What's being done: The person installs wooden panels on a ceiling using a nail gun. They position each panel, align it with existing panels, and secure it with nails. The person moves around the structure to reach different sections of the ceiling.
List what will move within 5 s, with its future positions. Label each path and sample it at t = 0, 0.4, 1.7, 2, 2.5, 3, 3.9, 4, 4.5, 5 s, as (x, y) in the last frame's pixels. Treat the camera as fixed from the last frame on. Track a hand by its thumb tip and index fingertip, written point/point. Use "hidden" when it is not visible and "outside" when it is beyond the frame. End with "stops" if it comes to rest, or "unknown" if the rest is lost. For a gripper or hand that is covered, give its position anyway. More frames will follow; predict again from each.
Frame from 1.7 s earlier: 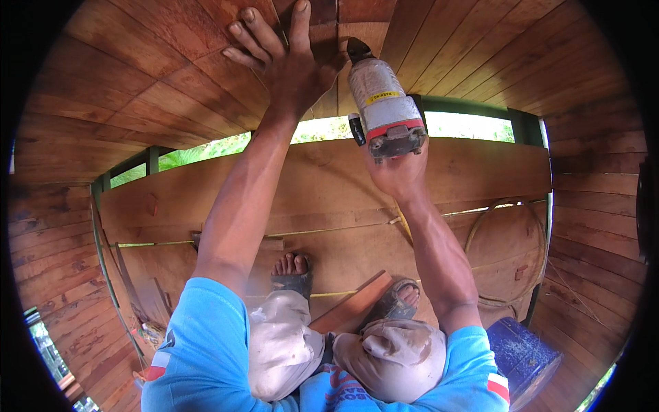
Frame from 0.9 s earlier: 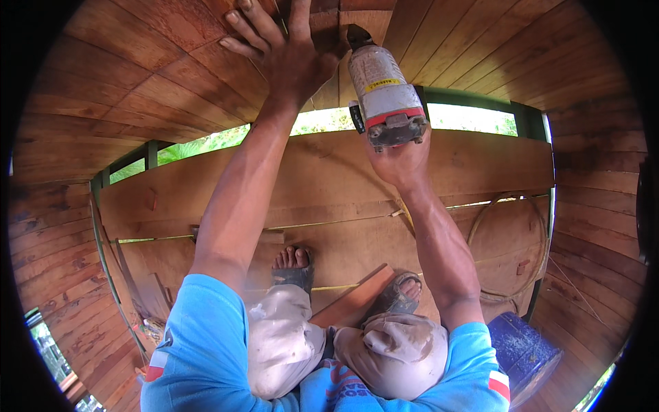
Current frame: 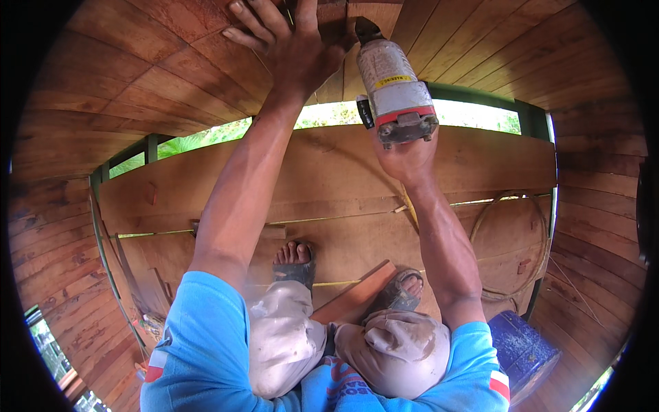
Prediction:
silver and red pneumatic nail gun: (393, 87) (393, 87) (390, 103) (381, 159) (373, 168) (371, 172) (375, 172) (374, 174) (371, 137) (370, 137)
left hand: (357, 36)/outside (360, 34)/outside (350, 40)/outside (347, 51)/outside (342, 69)/(324, 39) (344, 82)/(320, 87) (347, 80)/(327, 90) (346, 80)/(327, 89) (347, 79)/(326, 92) (345, 91)/(328, 91)
right hand: (366, 122)/(384, 91) (364, 123)/(385, 95) (371, 140)/(390, 104) (376, 183)/(385, 159) (371, 198)/(380, 165) (369, 203)/(377, 172) (374, 194)/(382, 170) (375, 193)/(381, 170) (375, 151)/(376, 134) (373, 155)/(376, 137)

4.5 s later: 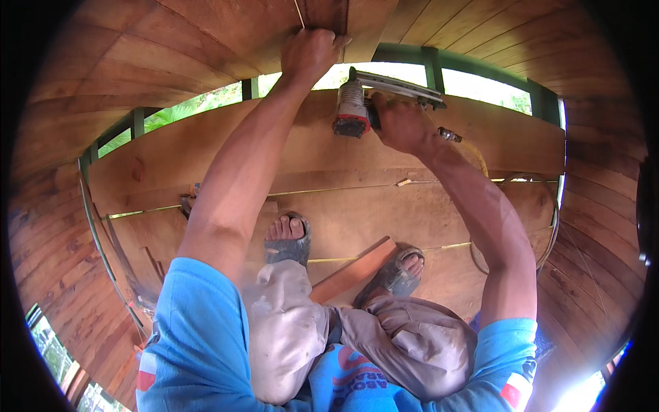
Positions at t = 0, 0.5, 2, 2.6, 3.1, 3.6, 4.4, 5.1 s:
silver and red pneumatic nail gun: (375, 102) (373, 103) (377, 92) (377, 93) (377, 93) (381, 89) (382, 87) (379, 109)
left hand: (350, 38)/(325, 52) (347, 51)/(327, 51) (365, 90)/(351, 89) (364, 87)/(353, 88) (364, 92)/(350, 93) (371, 87)/(355, 88) (371, 84)/(356, 86) (349, 78)/(340, 89)
right hand: (379, 118)/(381, 99) (376, 123)/(381, 102) (383, 116)/(382, 96) (381, 118)/(382, 97) (388, 114)/(380, 94) (383, 119)/(381, 83) (385, 115)/(382, 82) (391, 129)/(386, 100)

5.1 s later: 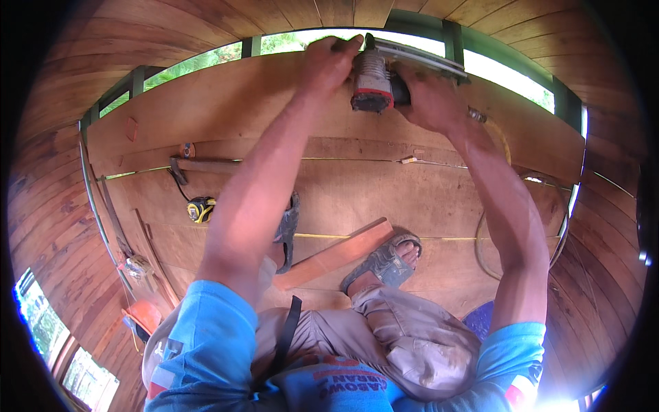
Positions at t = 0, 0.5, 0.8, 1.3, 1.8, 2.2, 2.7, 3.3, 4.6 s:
silver and red pneumatic nail gun: (389, 75) (391, 105) (390, 106) (401, 109) (401, 109) (401, 109) (401, 109) (401, 109) (390, 60)
left hand: (358, 38)/(348, 51) outside/(328, 11) (346, 45)/(329, 25) (333, 77)/(314, 48) (326, 82)/(314, 55) (318, 88)/(309, 60) (326, 83)/(311, 58) (338, 70)/(328, 42) outside/(222, 338)
right hand: (400, 99)/(398, 67) (395, 142)/(391, 101) (392, 146)/(386, 102) (512, 108)/(521, 98) (512, 115)/(522, 104) (514, 117)/(521, 105) (515, 116)/(524, 106) (407, 170)/(412, 116) (411, 74)/(396, 61)

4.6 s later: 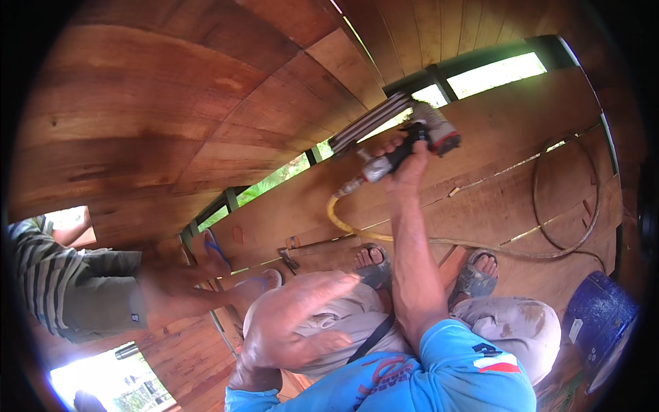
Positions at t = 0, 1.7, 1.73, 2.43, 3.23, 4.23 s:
silver and red pneumatic nail gun: (402, 134) (360, 147) (360, 148) (360, 145) (363, 152) (360, 140)
left hand: (358, 345)/(344, 279) (368, 360)/(372, 302) (368, 360)/(372, 302) (366, 355)/(369, 298) (378, 351)/(387, 290) (378, 353)/(383, 291)
right hand: (418, 136)/(406, 133) (385, 145)/(373, 133) (385, 145)/(373, 133) (385, 141)/(371, 130) (384, 148)/(368, 140) (381, 136)/(364, 129)

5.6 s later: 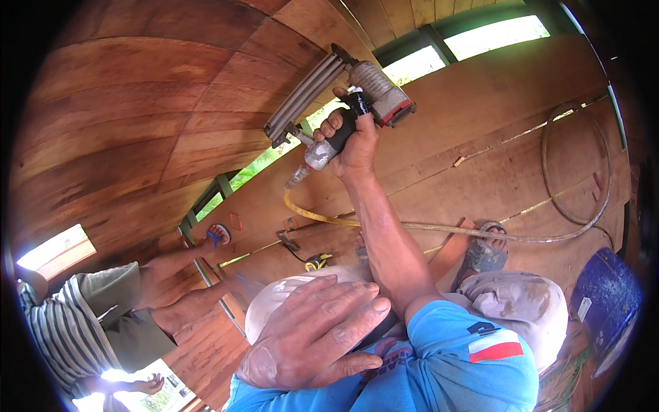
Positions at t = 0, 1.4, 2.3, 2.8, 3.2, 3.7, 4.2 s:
left hand: (384, 368)/(379, 306) (370, 357)/(376, 297) (369, 357)/(375, 297) (375, 361)/(370, 300) (379, 363)/(378, 304) (381, 362)/(380, 304) (382, 358)/(381, 298)
right hand: (360, 101)/(339, 92) (358, 100)/(335, 91) (352, 102)/(332, 95) (360, 104)/(336, 95) (350, 100)/(330, 90) (341, 94)/(323, 88) (329, 93)/(329, 94)

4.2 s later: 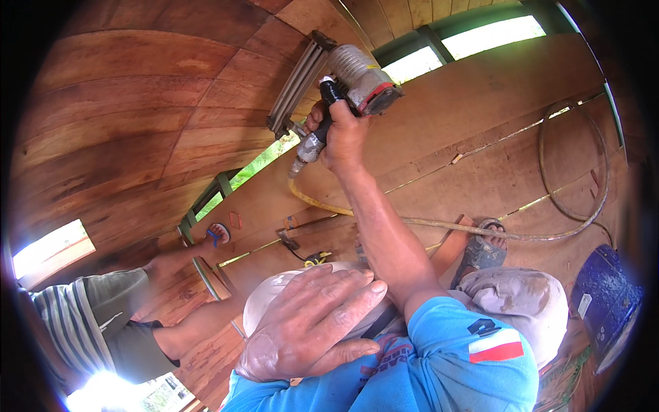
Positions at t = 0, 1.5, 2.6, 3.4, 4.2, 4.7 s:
silver and red pneumatic nail gun: (334, 91) (436, 136) (467, 148) outside outside (318, 395)
left hand: (379, 350)/(377, 288) (344, 42)/(324, 41) (324, 186)/(315, 179) (251, 377)/(251, 357) outside (238, 387)/(242, 381)
right hand: (327, 89)/(327, 91) (452, 136)/(440, 127) (490, 132)/(481, 137) outside outside (308, 409)/(334, 386)

